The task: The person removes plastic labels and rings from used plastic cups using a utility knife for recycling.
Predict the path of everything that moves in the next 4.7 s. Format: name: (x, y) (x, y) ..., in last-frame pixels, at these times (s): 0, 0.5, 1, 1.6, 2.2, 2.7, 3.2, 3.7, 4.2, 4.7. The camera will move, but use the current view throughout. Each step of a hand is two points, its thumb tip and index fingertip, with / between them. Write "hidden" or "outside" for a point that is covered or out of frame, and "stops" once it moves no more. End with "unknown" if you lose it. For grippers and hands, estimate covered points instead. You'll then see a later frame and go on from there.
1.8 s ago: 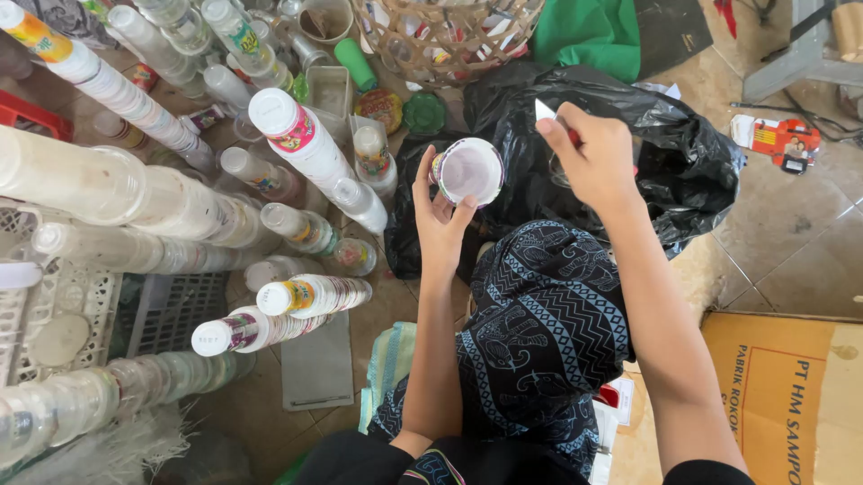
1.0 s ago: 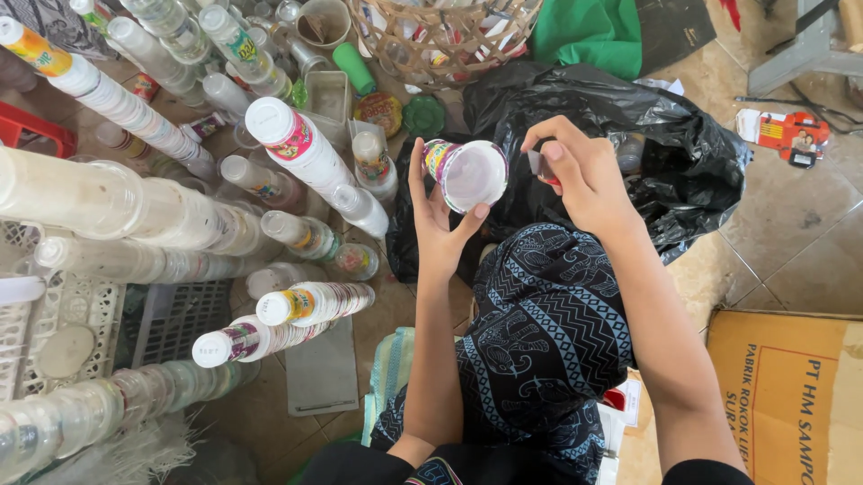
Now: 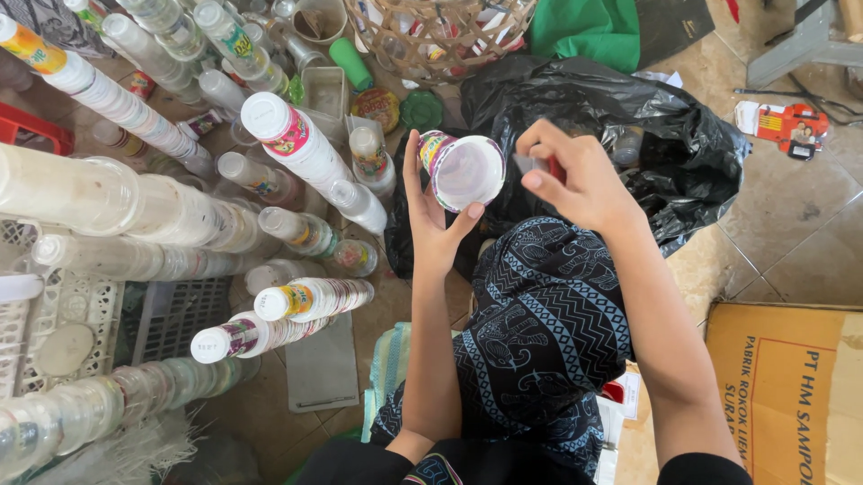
white plastic cup with purple label: (462, 168) (439, 184) (440, 186) (450, 188) (449, 170) (450, 164) (472, 147) (472, 161) (450, 165) (436, 176)
red utility knife: (550, 167) (546, 183) (544, 192) (543, 196) (539, 177) (541, 176) (551, 164) (543, 171) (538, 190) (528, 192)
left hand: (485, 205)/(411, 133) (492, 223)/(373, 163) (487, 224)/(373, 158) (491, 222)/(387, 157) (482, 198)/(392, 146) (478, 193)/(394, 135) (499, 194)/(421, 136) (495, 184)/(508, 204) (479, 195)/(500, 215) (472, 194)/(473, 217)
right hand: (520, 178)/(529, 156) (510, 194)/(537, 187) (511, 207)/(539, 196) (508, 216)/(527, 193) (496, 193)/(538, 178) (495, 203)/(527, 170) (508, 152)/(530, 157) (496, 176)/(514, 167) (502, 215)/(532, 187) (495, 204)/(526, 181)

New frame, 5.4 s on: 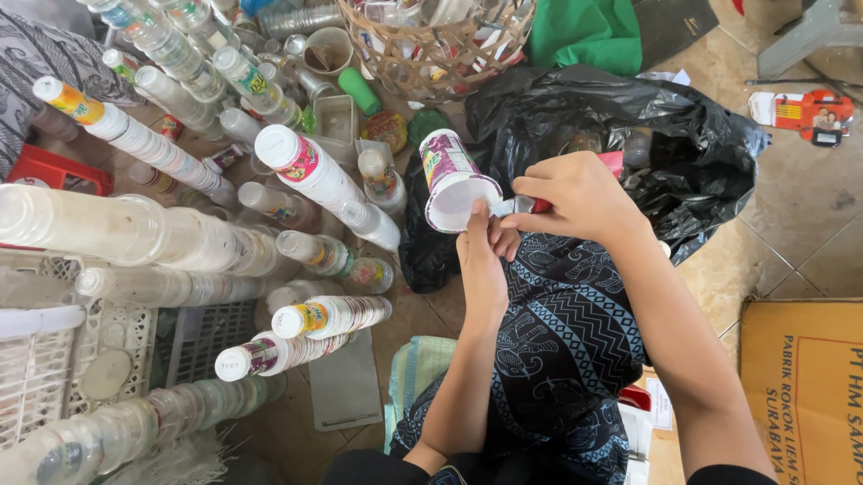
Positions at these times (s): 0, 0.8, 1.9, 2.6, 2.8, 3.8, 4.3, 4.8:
white plastic cup with purple label: (456, 185) (449, 195) (472, 194) (468, 194) (457, 193) (470, 194) (458, 182) (468, 183)
red utility knife: (537, 205) (531, 207) (597, 138) (564, 163) (548, 196) (537, 176) (554, 174) (550, 175)
left hand: (473, 205)/(490, 243) (468, 210)/(493, 232) (495, 215)/(523, 233) (483, 215)/(500, 252) (469, 211)/(486, 244) (486, 211)/(495, 242) (473, 201)/(480, 226) (512, 206)/(521, 228)
right hand: (507, 227)/(524, 194) (501, 225)/(521, 199) (566, 132)/(596, 147) (528, 170)/(559, 167) (513, 209)/(543, 194) (503, 181)/(525, 177) (518, 200)/(538, 170) (507, 178)/(526, 184)

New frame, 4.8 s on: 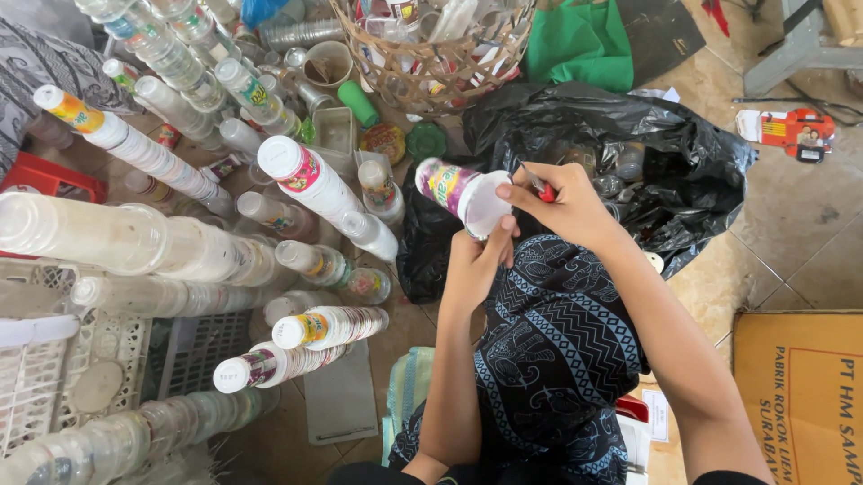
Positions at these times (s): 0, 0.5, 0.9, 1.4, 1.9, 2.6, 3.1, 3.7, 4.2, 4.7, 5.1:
white plastic cup with purple label: (464, 197) (447, 193) (449, 195) (439, 190) (453, 191) (418, 201) (383, 321) (414, 218) (433, 209) (405, 203) (382, 210)
red utility knife: (543, 189) (529, 208) (525, 214) (557, 165) (544, 167) (538, 182) (543, 170) (549, 150) (530, 154) (576, 139) (583, 168)
left hand: (507, 218)/(516, 240) (465, 204)/(483, 238) (472, 213)/(485, 249) (459, 202)/(466, 229) (472, 206)/(477, 236) (443, 209)/(460, 234) (441, 362)/(492, 361) (443, 215)/(471, 226) (463, 210)/(483, 228) (424, 211)/(446, 233) (407, 214)/(424, 228)
right hand: (501, 192)/(520, 198) (495, 220)/(517, 206) (493, 230)/(513, 207) (521, 164)/(553, 170) (512, 168)/(537, 163) (502, 188)/(528, 183) (510, 171)/(532, 166) (533, 144)/(548, 175) (500, 143)/(534, 165) (548, 124)/(576, 151) (611, 106)/(602, 154)

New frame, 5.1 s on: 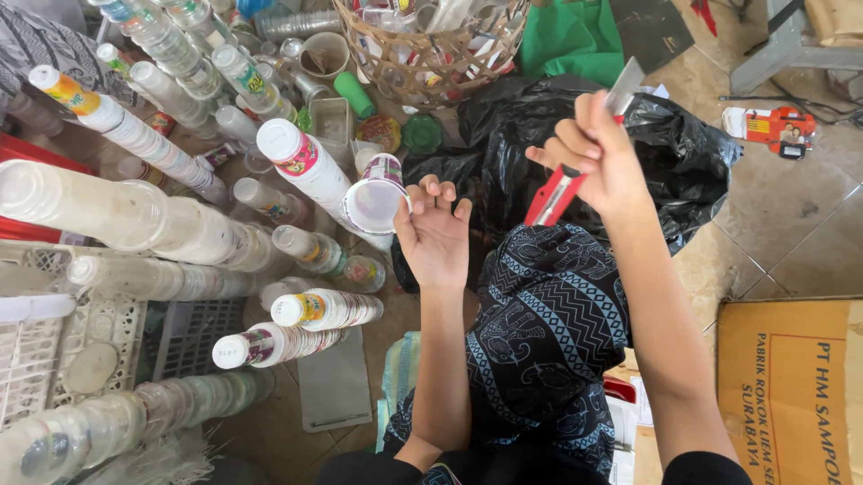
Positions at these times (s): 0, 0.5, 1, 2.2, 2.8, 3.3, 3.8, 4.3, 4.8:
white plastic cup with purple label: (378, 195) (375, 207) (389, 189) (403, 179) (403, 187) (407, 183) (418, 193) (444, 191) (439, 190)
red utility knife: (580, 155) (549, 193) (498, 226) (602, 435) (642, 430) (581, 276) (525, 164) (523, 211) (526, 197)
left hand: (402, 200)/(420, 215) (415, 204)/(438, 219) (417, 190)/(433, 188) (427, 187)/(439, 195) (424, 193)/(435, 188) (431, 191)/(442, 186) (440, 199)/(458, 194) (461, 208)/(478, 232) (468, 201)/(471, 226)
right hand: (609, 92)/(599, 141) (543, 161)/(555, 180) (472, 187)/(494, 212) (423, 434)/(413, 434) outside (504, 279)/(451, 270) (486, 163)/(491, 156) (489, 217)/(509, 205) (498, 194)/(514, 190)

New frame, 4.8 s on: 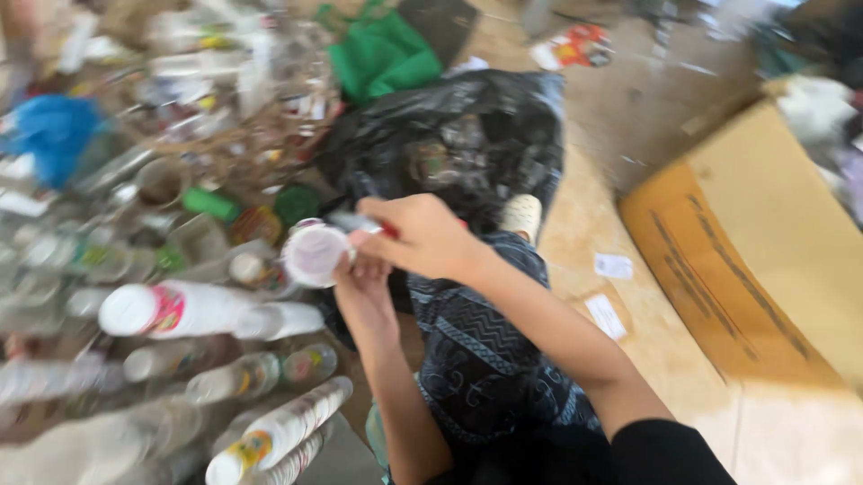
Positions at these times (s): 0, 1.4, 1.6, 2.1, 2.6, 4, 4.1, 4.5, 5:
white plastic cup with purple label: (314, 252) (311, 248) (318, 264) (321, 322) (372, 318) (559, 150) (597, 125) (672, 34) (673, 41)
red utility knife: (384, 229) (388, 227) (390, 252) (418, 288) (446, 319) (680, 148) (699, 155) (780, 101) (799, 73)
left hand: (347, 250)/(362, 271) (338, 255)/(348, 277) (346, 275)/(358, 296) (347, 338)/(358, 372) (391, 339)/(404, 370) (560, 175)/(557, 209) (593, 151)/(586, 187) (673, 63)/(675, 98) (673, 64)/(679, 85)
right hand: (355, 239)/(373, 226) (350, 246)/(377, 220) (357, 275)/(380, 245) (378, 310)/(401, 278) (409, 330)/(436, 314) (637, 158)/(657, 138) (655, 166)/(677, 151) (743, 100)/(756, 98) (766, 66)/(789, 74)

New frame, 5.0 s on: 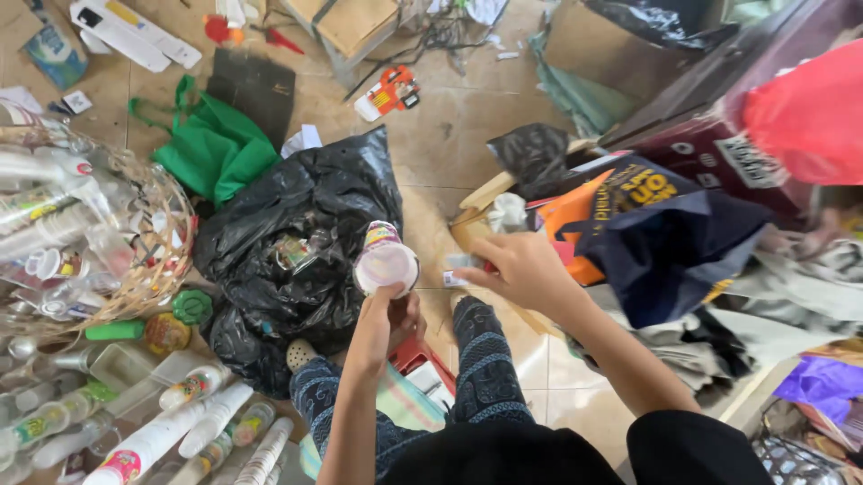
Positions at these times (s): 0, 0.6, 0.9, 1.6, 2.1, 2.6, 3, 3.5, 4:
white plastic cup with purple label: (386, 263) (382, 240) (347, 268) (315, 341) (291, 368) (271, 406) (270, 395) (275, 405) (262, 386)
red utility knife: (488, 268) (453, 253) (420, 281) (353, 329) (354, 348) (338, 390) (353, 364) (343, 391) (330, 372)
left hand: (396, 282)/(408, 303) (392, 260)/(401, 285) (361, 287)/(371, 310) (331, 349)/(346, 367) (311, 375)/(332, 394) (297, 415)/(317, 431) (296, 406)/(318, 426) (306, 421)/(336, 444) (300, 404)/(336, 397)
right hand: (459, 279)/(485, 263) (424, 265)/(442, 251) (397, 301)/(417, 280) (329, 347)/(353, 329) (336, 359)/(351, 345) (319, 408)/(327, 387) (333, 375)/(351, 363) (319, 404)/(292, 363) (299, 381)/(286, 348)

